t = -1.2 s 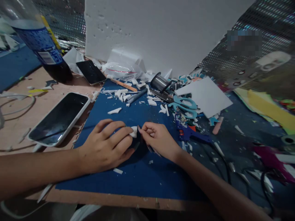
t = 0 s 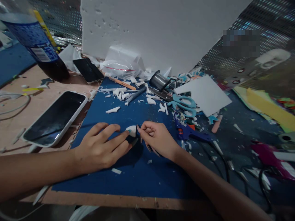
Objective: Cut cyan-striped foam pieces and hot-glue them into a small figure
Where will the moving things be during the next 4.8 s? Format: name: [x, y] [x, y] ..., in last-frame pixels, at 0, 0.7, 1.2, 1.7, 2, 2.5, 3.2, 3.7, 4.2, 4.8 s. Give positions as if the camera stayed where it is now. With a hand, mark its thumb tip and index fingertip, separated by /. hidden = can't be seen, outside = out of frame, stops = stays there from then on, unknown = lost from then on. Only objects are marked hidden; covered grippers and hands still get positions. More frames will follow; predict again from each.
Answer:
small white foam piece: [132, 130] [132, 131] [132, 131] [131, 132] [131, 132] [132, 130] [135, 130] [136, 129] [137, 128] [138, 124]
left hand: [129, 143]/[124, 145] [126, 140]/[124, 143] [126, 142]/[127, 144] [130, 142]/[126, 128] [129, 138]/[128, 119] [131, 134]/[127, 118] [129, 132]/[130, 114] [130, 130]/[140, 115] [130, 131]/[143, 117] [127, 128]/[141, 115]
right hand: [139, 129]/[144, 138] [139, 129]/[144, 138] [138, 129]/[145, 138] [138, 129]/[145, 137] [138, 129]/[144, 138] [140, 124]/[142, 134] [142, 126]/[135, 126] [144, 127]/[136, 124] [145, 126]/[141, 117] [144, 134]/[145, 116]

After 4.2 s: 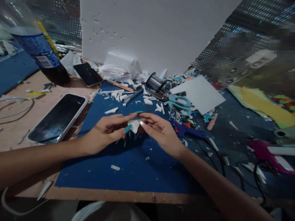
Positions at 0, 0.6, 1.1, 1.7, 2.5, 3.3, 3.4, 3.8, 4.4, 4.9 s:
left hand: [128, 128]/[139, 116] [125, 126]/[137, 113] [124, 120]/[123, 129] [128, 120]/[121, 130] [127, 119]/[121, 129] [126, 119]/[122, 130] [126, 120]/[122, 130] [126, 120]/[120, 130] stops
right hand: [141, 124]/[137, 116] [140, 131]/[141, 114] [137, 135]/[137, 120] [133, 139]/[138, 120] [140, 122]/[141, 129] [137, 122]/[140, 133] [137, 122]/[141, 133] [138, 122]/[141, 133] [138, 125]/[141, 134] [137, 125]/[140, 134]

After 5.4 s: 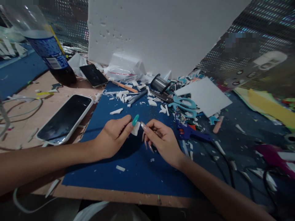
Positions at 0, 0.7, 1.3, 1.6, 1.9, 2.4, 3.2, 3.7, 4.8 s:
right hand: [143, 126]/[145, 136] [142, 127]/[145, 135] [142, 127]/[144, 136] [142, 127]/[144, 135] [142, 127]/[145, 135] [143, 126]/[145, 135] [144, 125]/[147, 135] [143, 125]/[147, 135] [143, 130]/[141, 130]

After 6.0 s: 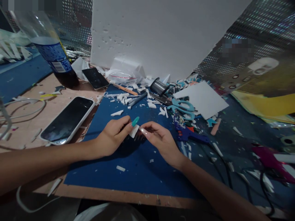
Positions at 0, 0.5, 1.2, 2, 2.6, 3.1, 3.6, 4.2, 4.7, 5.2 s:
right hand: [143, 130]/[140, 131] [142, 129]/[144, 141] stops

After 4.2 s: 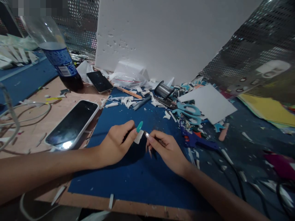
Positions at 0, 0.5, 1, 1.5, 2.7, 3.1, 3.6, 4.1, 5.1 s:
left hand: [136, 129]/[127, 137] [136, 129]/[127, 138] [136, 128]/[128, 138] [135, 127]/[127, 136] [135, 127]/[128, 136] [135, 126]/[128, 135] [139, 129]/[132, 138] [139, 130]/[134, 138] [137, 130]/[131, 138]
right hand: [146, 135]/[148, 148] [147, 136]/[149, 148] [147, 136]/[149, 148] [147, 136]/[150, 148] [150, 135]/[149, 147] [150, 138]/[147, 136] [142, 144]/[143, 131] [144, 145]/[144, 132] [143, 148]/[140, 132]

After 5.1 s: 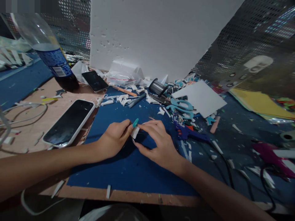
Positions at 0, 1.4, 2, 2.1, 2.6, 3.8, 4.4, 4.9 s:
left hand: [132, 125]/[126, 133] [125, 122]/[124, 126] [137, 138]/[130, 134] [137, 138]/[129, 136] [138, 145]/[127, 137] stops
right hand: [137, 141]/[135, 127] [139, 140]/[136, 124] [140, 141]/[135, 124] [139, 142]/[135, 125] [149, 133]/[146, 136] [145, 134]/[151, 147] [146, 132]/[145, 145] [143, 135]/[147, 147]

